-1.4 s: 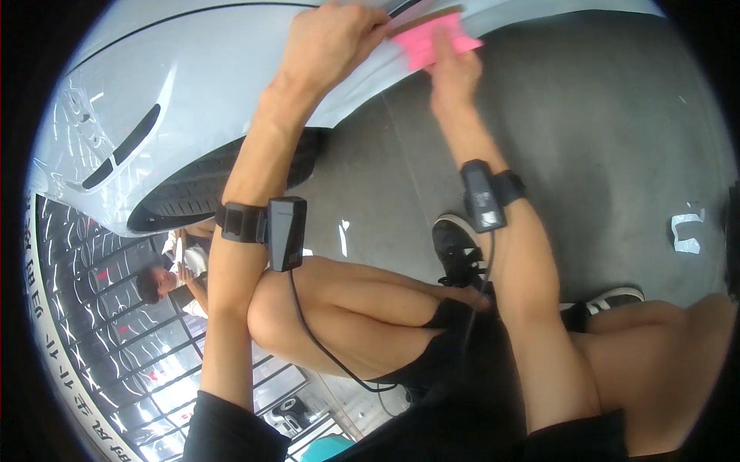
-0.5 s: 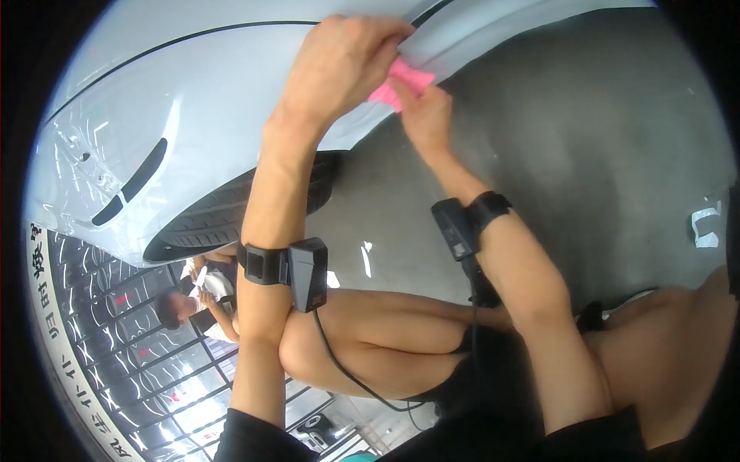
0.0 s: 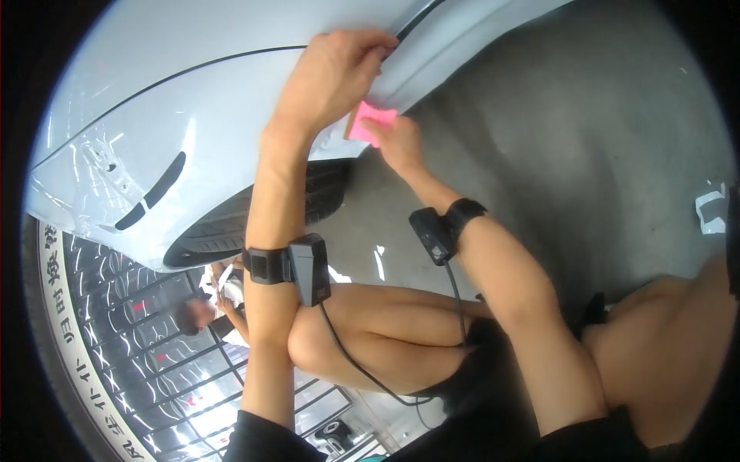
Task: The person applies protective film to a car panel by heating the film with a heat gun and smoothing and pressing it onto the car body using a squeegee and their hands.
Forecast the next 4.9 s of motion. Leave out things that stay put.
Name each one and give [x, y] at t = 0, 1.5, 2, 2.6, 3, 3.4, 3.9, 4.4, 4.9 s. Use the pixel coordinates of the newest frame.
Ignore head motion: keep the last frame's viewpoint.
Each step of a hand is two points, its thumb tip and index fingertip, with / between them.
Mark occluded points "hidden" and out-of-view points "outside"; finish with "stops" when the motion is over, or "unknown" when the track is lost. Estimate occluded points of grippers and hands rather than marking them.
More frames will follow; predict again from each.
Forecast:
pink squeegee: [370, 122] [511, 2] [408, 64] [409, 68] [369, 130] [453, 36] [527, 22] [684, 70] hidden
pale grey car door: [191, 32] [214, 6] [211, 1] hidden hidden hidden hidden hidden hidden
left hand: [380, 47]/[387, 38] [371, 49]/[381, 42] [373, 51]/[383, 43] [292, 39]/[305, 14] [306, 31]/[319, 14] [304, 25]/[321, 8] outside unknown
right hand: [362, 119]/[368, 120] outside [401, 58]/[402, 61] [401, 62]/[404, 58] [366, 121]/[373, 119] [461, 21]/[449, 26] [532, 4]/[522, 7] unknown

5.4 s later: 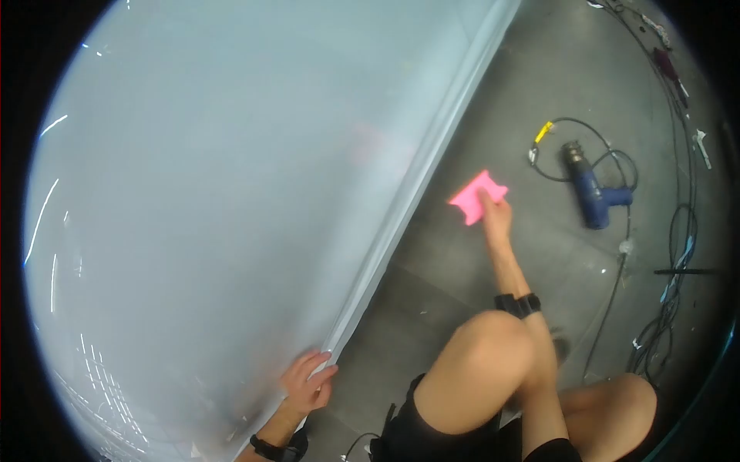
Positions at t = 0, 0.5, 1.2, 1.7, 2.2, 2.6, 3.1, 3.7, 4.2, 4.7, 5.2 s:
pink squeegee: [476, 196] [499, 138] [466, 173] [481, 145] [525, 110] [553, 103] [550, 102] [556, 98] [542, 98] [529, 104] [504, 81]
pale grey car door: [197, 219] [197, 219] [197, 219] [197, 219] [197, 219] [197, 219] [197, 219] [202, 147] [180, 141] [172, 167] [188, 173]
left hand: [329, 376]/[340, 369] [395, 286]/[380, 253] [415, 267]/[368, 253] [423, 239]/[391, 229] [488, 81]/[484, 38] [488, 85]/[479, 39] [492, 56]/[480, 34] [464, 57]/[467, 60] [501, 51]/[492, 45] [489, 89]/[475, 95] [463, 88]/[459, 83]
right hand: [486, 186]/[482, 189] [506, 130]/[499, 128] [474, 166]/[465, 169] [492, 138]/[478, 136] [537, 103]/[523, 99] [564, 101]/[552, 96] [562, 99]/[550, 95] [568, 95]/[555, 91] [552, 92]/[539, 90] [537, 96]/[525, 95] [507, 72]/[501, 70]

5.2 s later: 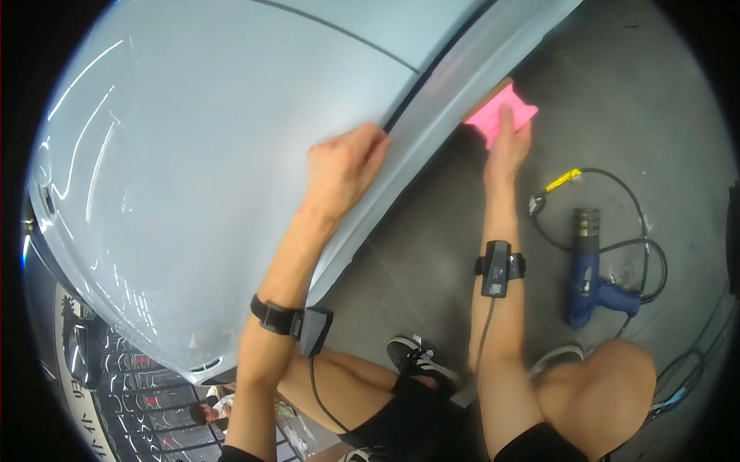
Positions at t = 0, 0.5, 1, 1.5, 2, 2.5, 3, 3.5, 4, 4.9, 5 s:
pink squeegee: [501, 112] [506, 71] [445, 133] [457, 118] [366, 243] [412, 180] [357, 239] [380, 227] [328, 280] [320, 308] [321, 312]
pale grey car door: [202, 173] [206, 158] [201, 161] [193, 168] [188, 186] [199, 204] [207, 232] [198, 246] [203, 259] stops
left hand: [385, 142]/[378, 136] [384, 140]/[388, 136] [381, 142]/[391, 138] [386, 145]/[392, 140] [393, 152]/[397, 136] [328, 237]/[321, 235] [324, 236]/[320, 239] [313, 249]/[324, 234] [310, 249]/[321, 230] [318, 237]/[328, 217] [320, 236]/[329, 218]
right hand: [504, 102]/[505, 95] [506, 60]/[513, 61] [443, 124]/[454, 118] [457, 102]/[461, 107] [368, 224]/[374, 224] [409, 168]/[414, 171] [354, 232]/[360, 234] [374, 219]/[376, 220] [324, 267]/[328, 269] [309, 302]/[313, 308] [310, 294]/[316, 300]

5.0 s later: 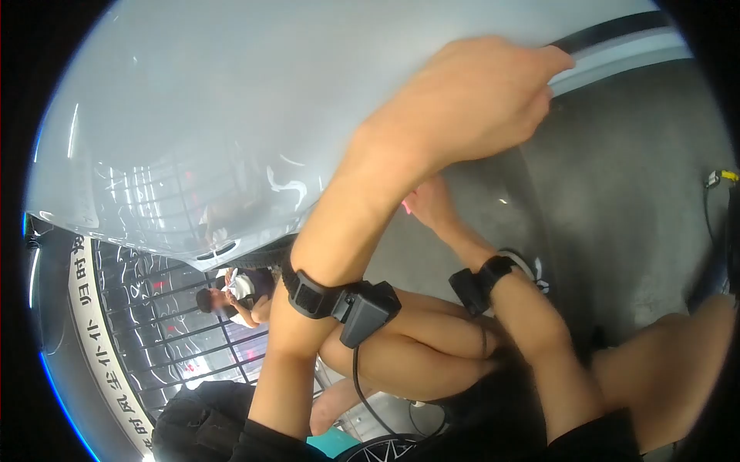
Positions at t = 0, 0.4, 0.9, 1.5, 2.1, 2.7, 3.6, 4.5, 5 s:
pink squeegee: [407, 203] [472, 156] [408, 166] [367, 188] [434, 146] [588, 48] [635, 107] [587, 454] outside
pale grey car door: [220, 98] [237, 80] [235, 69] [280, 21] outside outside hidden outside outside
left hand: [540, 88]/[554, 65] [548, 86]/[565, 66] [530, 84]/[558, 65] [545, 77]/[581, 62] [533, 88]/[570, 67] [509, 119]/[525, 85] [623, 54]/[603, 50] [629, 70]/[609, 65] [602, 70]/[605, 69]
right hand: [396, 174]/[399, 184] [473, 126]/[466, 133] [412, 150]/[415, 161] [373, 177]/[375, 179] [453, 135]/[445, 139] [637, 57]/[627, 57] [706, 155]/[703, 147] unknown

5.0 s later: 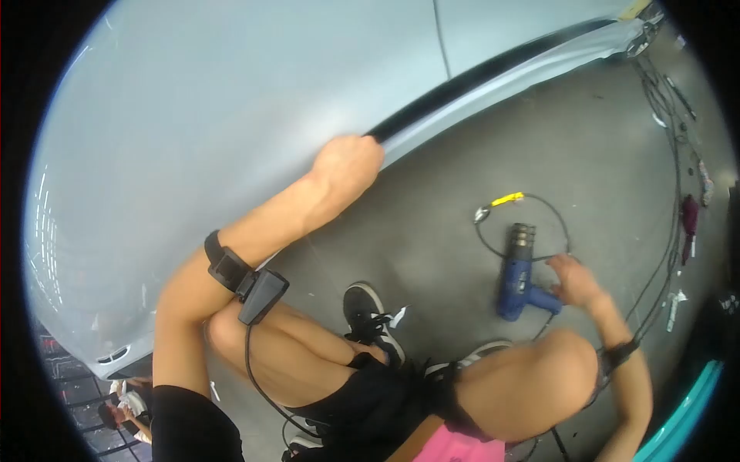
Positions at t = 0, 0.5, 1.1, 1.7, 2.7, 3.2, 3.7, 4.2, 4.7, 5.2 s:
pink squeegee: [453, 447] [453, 447] [453, 447] [453, 447] [453, 447] [453, 447] [535, 458] [440, 382] [494, 129] [466, 118]
blue heat gun: [517, 281] [523, 277] [497, 183] [462, 200] [413, 237] [575, 232] stops
pale grey car door: [202, 133] [198, 134] [199, 130] [205, 124] [201, 126] [192, 126] [196, 98] [185, 102] [201, 78] [208, 72]
left hand: [354, 168]/[357, 166] [378, 158]/[363, 157] [371, 153]/[361, 153] [373, 153]/[363, 152] [373, 154]/[365, 155] stops
right hand: [558, 287]/[549, 261] [534, 302]/[539, 275] [486, 212]/[487, 205] [457, 233]/[462, 219] [427, 263]/[430, 238] [570, 251]/[567, 269] unknown

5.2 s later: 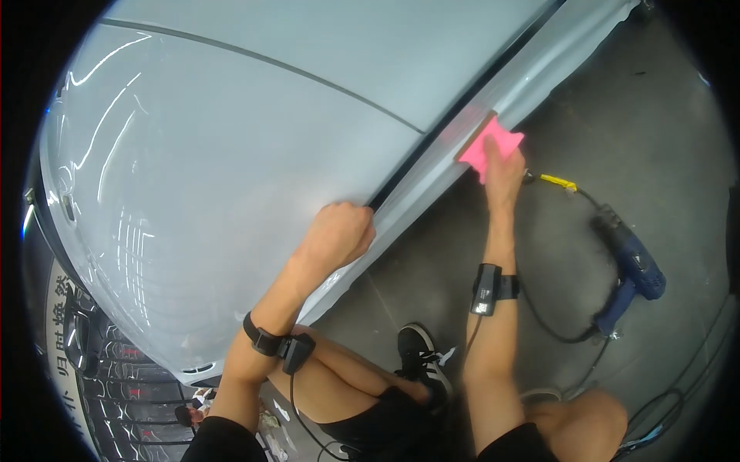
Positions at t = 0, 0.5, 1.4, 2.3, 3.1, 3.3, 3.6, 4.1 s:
pink squeegee: [489, 146] [435, 185] [385, 230] [401, 219] [345, 260] [328, 283] [373, 256] [369, 238]
pale grey car door: [214, 191] [210, 195] [221, 197] [212, 235] [231, 252] [225, 253] [223, 269] [226, 256]
left hand: [365, 222]/[356, 227] [367, 219]/[357, 224] [373, 218]/[363, 220] [348, 239]/[344, 243] [349, 239]/[342, 240] [346, 239]/[339, 240] [334, 263]/[341, 250] [312, 290]/[314, 269]
right hand: [490, 133]/[489, 132] [432, 179]/[439, 181] [384, 229]/[389, 236] [398, 223]/[402, 223] [335, 266]/[350, 274] [320, 287]/[334, 290] [356, 261]/[361, 264] [358, 247]/[367, 255]

